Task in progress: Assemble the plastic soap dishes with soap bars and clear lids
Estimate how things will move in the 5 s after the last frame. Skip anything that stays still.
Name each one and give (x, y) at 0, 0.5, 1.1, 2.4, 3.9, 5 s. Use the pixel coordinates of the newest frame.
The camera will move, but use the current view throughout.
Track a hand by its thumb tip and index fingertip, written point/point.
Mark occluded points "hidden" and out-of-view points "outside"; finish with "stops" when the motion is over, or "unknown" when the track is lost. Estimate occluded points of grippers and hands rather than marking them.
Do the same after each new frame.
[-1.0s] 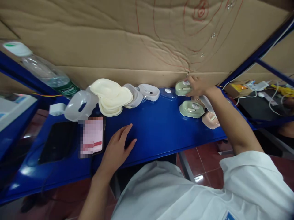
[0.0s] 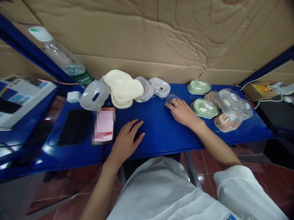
clear plastic lid: (172, 101) (164, 113) (164, 113) (163, 112) (164, 115) (151, 125)
gray slotted soap dish tray: (159, 87) (162, 87) (137, 126) (142, 130) (148, 130) (151, 128)
cream soap dish base: (129, 90) (129, 90) (129, 90) (147, 139) hidden hidden
left hand: (143, 133)/(143, 121) (143, 133)/(144, 123) (139, 141)/(144, 131) (141, 143)/(143, 137) (144, 144)/(149, 136) (144, 141)/(138, 127)
right hand: (171, 110)/(165, 104) (167, 89)/(166, 89) (148, 138)/(146, 135) (166, 128)/(162, 119) (201, 130)/(179, 101) (158, 137)/(150, 124)

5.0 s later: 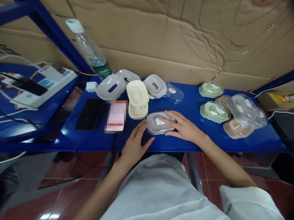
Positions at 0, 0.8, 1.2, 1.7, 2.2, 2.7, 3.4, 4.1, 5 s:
clear plastic lid: (160, 122) (195, 91) (189, 88) (192, 89) stops
gray slotted soap dish tray: (160, 124) (194, 93) (189, 90) (192, 91) stops
gray slotted soap dish tray: (155, 86) (155, 86) (155, 86) (155, 86) (155, 86) (155, 86) (173, 92) (174, 117) (163, 122)
cream soap dish base: (138, 110) (138, 110) (152, 117) (160, 124) (172, 114) (173, 112) (177, 116) (171, 127) hidden
cream soap dish base: (137, 92) (137, 92) (137, 92) (149, 105) (158, 112) (151, 112) (145, 104) stops
clear plastic lid: (174, 94) (174, 94) (174, 94) (174, 94) (174, 94) (174, 94) (174, 94) (174, 94) (177, 104)
left hand: (152, 136)/(149, 122) (149, 131)/(149, 118) (157, 136)/(160, 128) (147, 126)/(153, 116) (155, 126)/(159, 122) (159, 120)/(164, 113) (173, 104)/(174, 97) (161, 129)/(167, 117) (152, 133)/(156, 124)
right hand: (166, 134)/(159, 120) (191, 101)/(199, 87) (189, 97)/(195, 84) (158, 132)/(155, 122) (178, 111)/(169, 106) (178, 104)/(173, 99) (173, 110)/(174, 92) (178, 130)/(175, 120) (175, 112)/(175, 103)

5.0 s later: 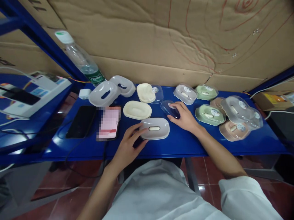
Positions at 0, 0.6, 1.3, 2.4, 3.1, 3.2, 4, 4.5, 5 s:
gray slotted soap dish tray: (154, 128) (154, 127) (187, 108) stops
gray slotted soap dish tray: (123, 86) (123, 86) (123, 86) (123, 86) (139, 105) (143, 122) (145, 126) (145, 129) (145, 129)
cream soap dish base: (137, 110) (137, 110) (143, 123) (143, 129) (143, 130) (145, 135) hidden hidden hidden
clear plastic lid: (170, 109) (154, 124) (187, 107) stops
clear plastic lid: (155, 94) (155, 94) (155, 94) (156, 104) (159, 110) (159, 111) (160, 109) (158, 112) (145, 127)
left hand: (146, 139)/(149, 130) (146, 137)/(145, 122) (144, 135)/(145, 127) (142, 139)/(143, 136) (140, 139)/(140, 131) (139, 138)/(136, 127) (138, 136)/(144, 130) (143, 141)/(146, 136) (142, 140)/(134, 121)
right hand: (169, 117)/(169, 107) (159, 137)/(149, 130) (161, 119)/(149, 111) (150, 104)/(149, 101) (150, 113)/(144, 110) (157, 128)/(150, 127) (166, 121)/(158, 113) (162, 121)/(157, 114) (156, 137)/(147, 134)

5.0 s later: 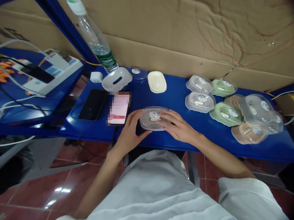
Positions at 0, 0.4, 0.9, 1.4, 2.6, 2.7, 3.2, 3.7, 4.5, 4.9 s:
gray slotted soap dish tray: (154, 119) (154, 119) (162, 113) (180, 92) (182, 84) stops
gray slotted soap dish tray: (117, 80) (117, 80) (117, 80) (117, 80) (168, 102) (167, 103) (163, 107) (162, 111) (168, 106) (168, 105)
cream soap dish base: (157, 82) (157, 82) (157, 82) (157, 87) (167, 111) hidden hidden hidden hidden hidden
clear plastic lid: (154, 117) (154, 116) (161, 111) (180, 90) (182, 82) stops
clear plastic lid: (137, 74) (137, 74) (137, 74) (137, 74) (137, 74) (137, 74) (137, 74) (155, 89) (168, 104) (169, 103)
left hand: (149, 129)/(144, 110) (149, 129)/(145, 110) (151, 128)/(150, 110) (160, 101)/(160, 97) (164, 112)/(168, 107) (164, 113)/(170, 109) (143, 85)/(148, 75) (158, 97)/(157, 86) (167, 115)/(168, 101) (169, 111)/(170, 99)
right hand: (164, 128)/(155, 124) (165, 127)/(156, 124) (172, 121)/(164, 116) (182, 111)/(176, 106) (175, 114)/(171, 104) (174, 114)/(171, 105) (172, 116)/(167, 109) (169, 120)/(173, 99) (172, 114)/(170, 101) (173, 113)/(177, 95)

